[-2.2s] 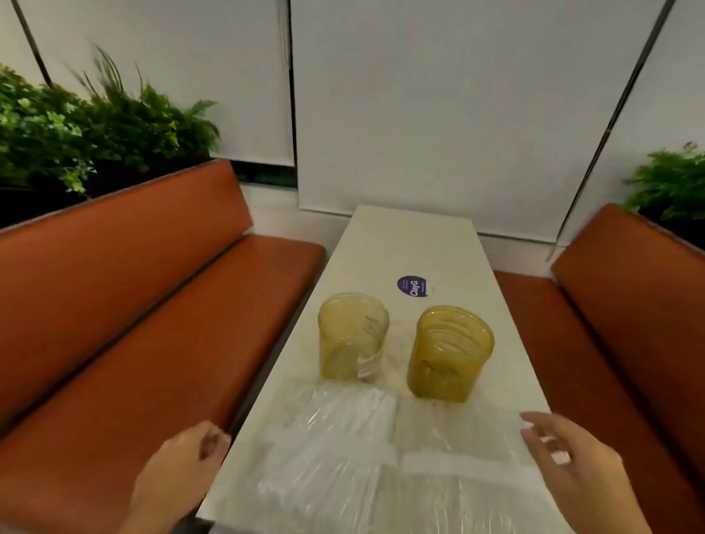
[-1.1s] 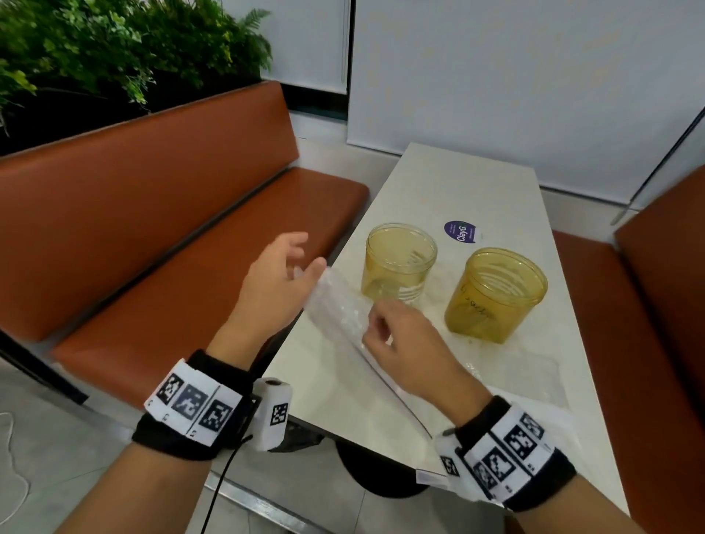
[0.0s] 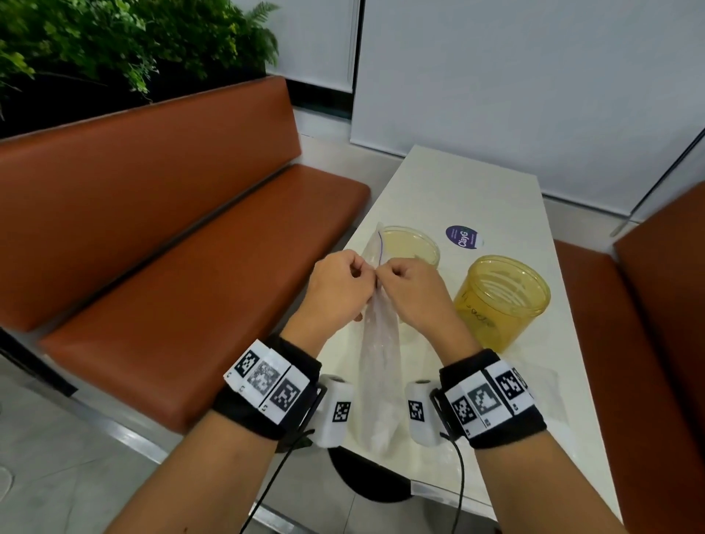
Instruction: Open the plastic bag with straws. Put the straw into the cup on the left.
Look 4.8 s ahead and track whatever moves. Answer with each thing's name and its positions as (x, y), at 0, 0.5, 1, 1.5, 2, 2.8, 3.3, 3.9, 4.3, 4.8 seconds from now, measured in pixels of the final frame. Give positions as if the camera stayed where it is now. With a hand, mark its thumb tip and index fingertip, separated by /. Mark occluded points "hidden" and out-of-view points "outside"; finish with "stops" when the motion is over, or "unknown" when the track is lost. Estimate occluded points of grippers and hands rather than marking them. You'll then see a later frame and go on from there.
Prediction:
clear plastic zip bag: (380, 352) (379, 343) (371, 341) (369, 345) (367, 346) (352, 356) (349, 345) (340, 336) (346, 335) (355, 334)
bunch of wrapped straws: hidden hidden hidden hidden (328, 243) (317, 227) (354, 91) (404, 159) (402, 213) (393, 215)
left hand: (366, 266)/(371, 278) (330, 256)/(337, 273) (314, 276)/(336, 263) (331, 284)/(348, 256) (387, 301)/(356, 264) (346, 284)/(342, 269) (352, 301)/(330, 274) (328, 297)/(315, 276) (322, 286)/(320, 272) (300, 275)/(315, 268)
right hand: (381, 268)/(390, 293) (443, 273)/(423, 279) (448, 285)/(425, 275) (350, 286)/(362, 271) (338, 250)/(347, 244) (297, 242)/(299, 253) (407, 14)/(406, 43) (429, 141)/(431, 148) (391, 216)/(418, 195) (403, 193)/(415, 180)

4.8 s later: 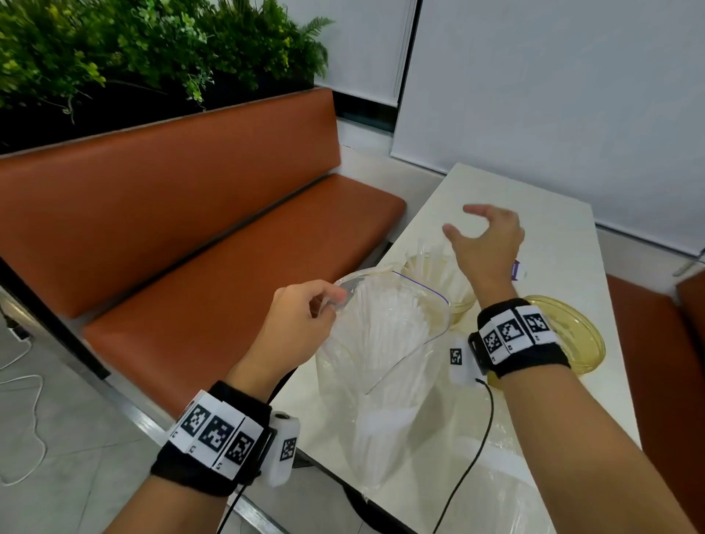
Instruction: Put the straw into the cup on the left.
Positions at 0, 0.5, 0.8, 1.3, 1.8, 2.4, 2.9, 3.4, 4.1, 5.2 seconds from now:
clear plastic zip bag: (380, 372) (368, 383) (368, 386) (367, 380) (370, 379) (373, 375) (371, 365) (373, 366) (381, 370) (380, 379)
bunch of wrapped straws: hidden hidden hidden (349, 308) (378, 278) (462, 164) (473, 217) (455, 257) hidden hidden
left hand: (329, 303)/(345, 297) (321, 303)/(342, 287) (313, 303)/(334, 285) (307, 296)/(334, 284) (326, 299)/(342, 284) (328, 298)/(346, 285) (329, 296)/(347, 283) (335, 292)/(352, 282) (347, 296)/(360, 281) (346, 302)/(352, 279)
right hand: (445, 223)/(460, 210) (332, 364)/(342, 323) (322, 360)/(343, 345) (337, 320)/(342, 348) (374, 231)/(362, 267) (511, 86)/(487, 104) (490, 155)/(490, 159) (454, 209)/(471, 200) (410, 234)/(419, 244) (390, 261)/(382, 268)

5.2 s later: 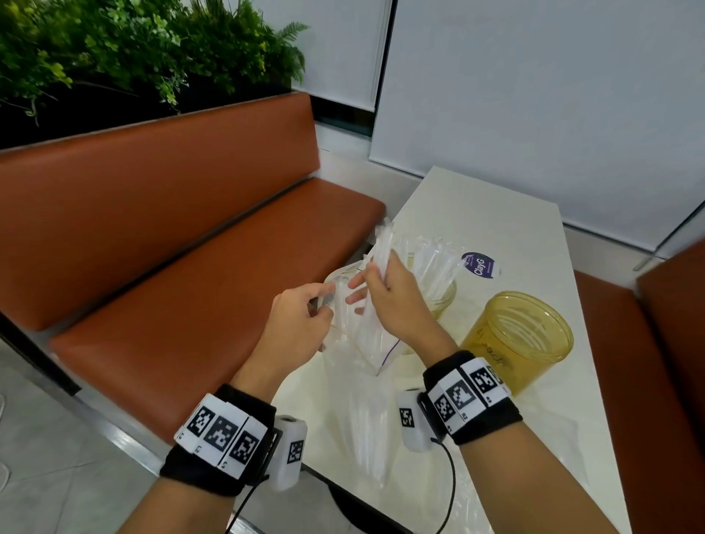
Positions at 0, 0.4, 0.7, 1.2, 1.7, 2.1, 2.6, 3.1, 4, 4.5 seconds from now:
bunch of wrapped straws: (374, 292) (438, 166) (441, 215) (432, 255) hidden hidden hidden hidden hidden hidden
bunch of wrapped straws: hidden hidden hidden hidden hidden hidden (376, 305) (375, 293) (427, 260) (428, 267)
left hand: (329, 303)/(334, 280) (320, 303)/(331, 283) (317, 300)/(333, 282) (321, 300)/(338, 281) (332, 302)/(348, 281) (337, 307)/(357, 281) (324, 307)/(338, 282) (335, 301)/(348, 276) (328, 308)/(341, 288) (331, 307)/(347, 288)
right hand: (370, 261)/(363, 268) (462, 101)/(448, 109) (451, 171)/(447, 169) (423, 212)/(428, 192) (396, 233)/(400, 240) (351, 330)/(379, 323) (363, 304)/(368, 311) (362, 275)/(367, 272) (427, 234)/(437, 233) (418, 248)/(426, 241)

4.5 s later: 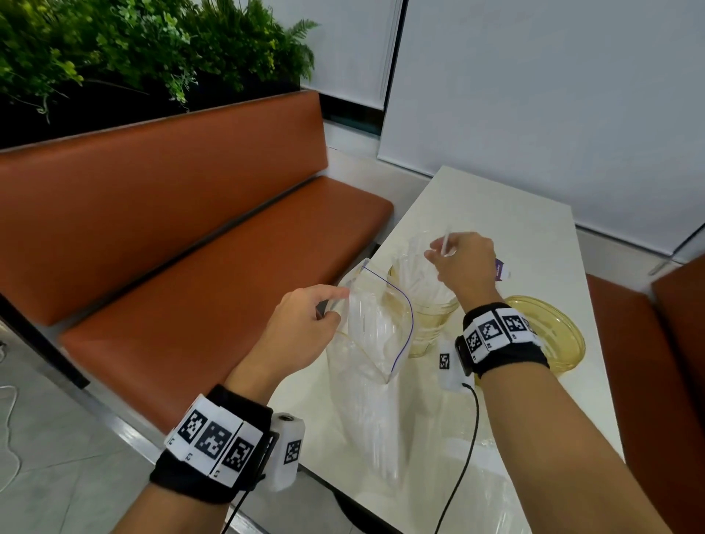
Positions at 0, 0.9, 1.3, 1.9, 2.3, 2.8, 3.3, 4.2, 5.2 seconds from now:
clear plastic zip bag: (370, 372) (357, 391) (358, 388) (363, 380) (368, 380) (364, 380) (362, 383) (351, 406) (352, 383)
bunch of wrapped straws: hidden hidden (374, 312) (488, 153) (438, 241) (435, 255) hidden hidden hidden
left hand: (335, 309)/(351, 290) (332, 319)/(372, 296) (329, 314)/(347, 291) (328, 312)/(346, 289) (337, 311)/(355, 289) (337, 310)/(354, 289) (336, 315)/(355, 294) (366, 328)/(400, 300) (335, 303)/(348, 281)
right hand: (425, 250)/(433, 243) (363, 321)/(374, 321) (367, 292)/(377, 298) (512, 90)/(518, 94) (442, 209)/(453, 209) (430, 230)/(449, 218) (421, 240)/(432, 224) (385, 349)/(386, 358) (493, 126)/(477, 145)

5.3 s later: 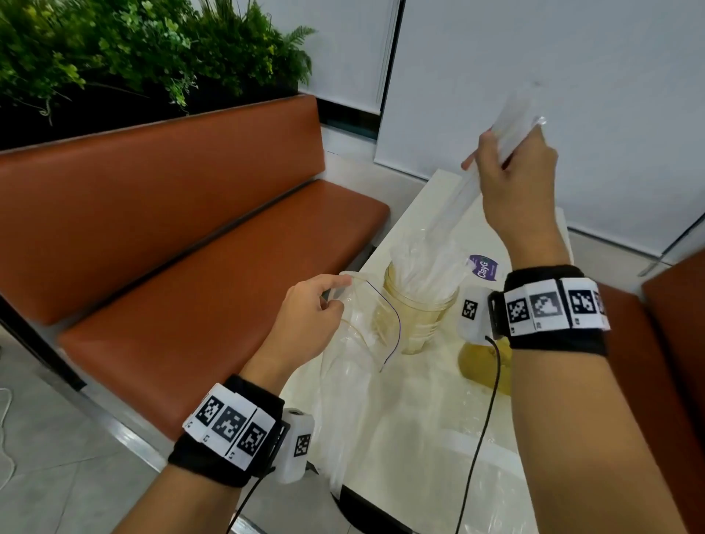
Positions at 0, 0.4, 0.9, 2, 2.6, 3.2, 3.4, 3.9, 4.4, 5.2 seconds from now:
clear plastic zip bag: (350, 374) (353, 372) (353, 374) (346, 380) (353, 367) (352, 366) (351, 367) (356, 367) (356, 380) (366, 357)
bunch of wrapped straws: (474, 182) (432, 257) hidden hidden hidden hidden hidden hidden hidden hidden
bunch of wrapped straws: hidden hidden hidden hidden (421, 225) (429, 262) (436, 252) hidden hidden hidden
left hand: (336, 299)/(351, 277) (340, 300)/(356, 280) (342, 301)/(359, 280) (355, 307)/(381, 278) (336, 299)/(353, 272) (337, 301)/(359, 275) (339, 298)/(360, 275) (347, 301)/(368, 277) (368, 314)/(403, 288) (338, 298)/(355, 270)
right hand: (490, 131)/(485, 140) (419, 248)/(439, 257) (424, 240)/(421, 237) (372, 337)/(378, 347) (436, 175)/(443, 185) (420, 255)/(438, 260) (420, 251)/(453, 230) (422, 249)/(420, 238) (378, 339)/(386, 353) (360, 312)/(382, 323)

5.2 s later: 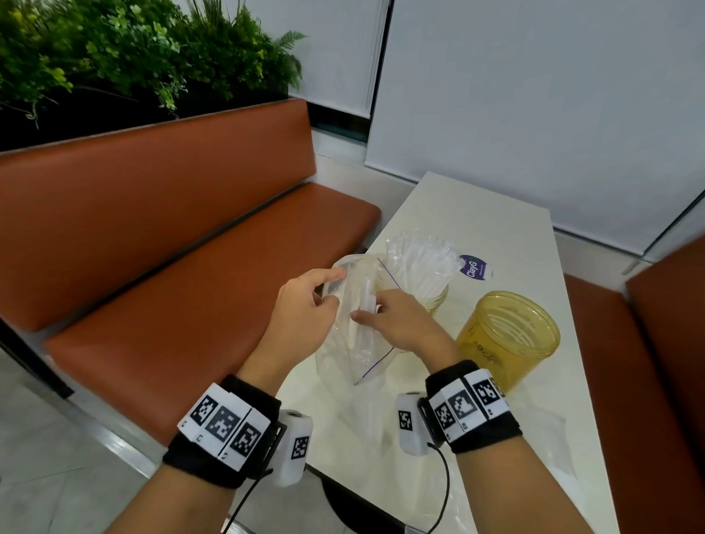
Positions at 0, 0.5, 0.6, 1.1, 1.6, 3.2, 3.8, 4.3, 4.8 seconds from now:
clear plastic zip bag: (357, 355) (357, 358) (358, 356) (364, 354) (361, 353) hidden (326, 301) (332, 364) (364, 397)
bunch of wrapped straws: (362, 319) (395, 249) (418, 212) (430, 237) hidden hidden hidden hidden hidden
bunch of wrapped straws: hidden hidden hidden hidden hidden hidden (374, 305) (510, 188) (427, 219)
left hand: (329, 297)/(345, 270) (336, 299)/(349, 276) (336, 297)/(346, 276) (340, 295)/(353, 276) (342, 295)/(358, 276) (309, 280)/(300, 257) (260, 257)/(262, 271) (279, 314)/(281, 325) (359, 265)/(346, 248)
right hand: (351, 311)/(373, 322) (396, 209)/(415, 237) (434, 159)/(448, 191) (428, 219)/(439, 235) (417, 225)/(429, 207) unknown

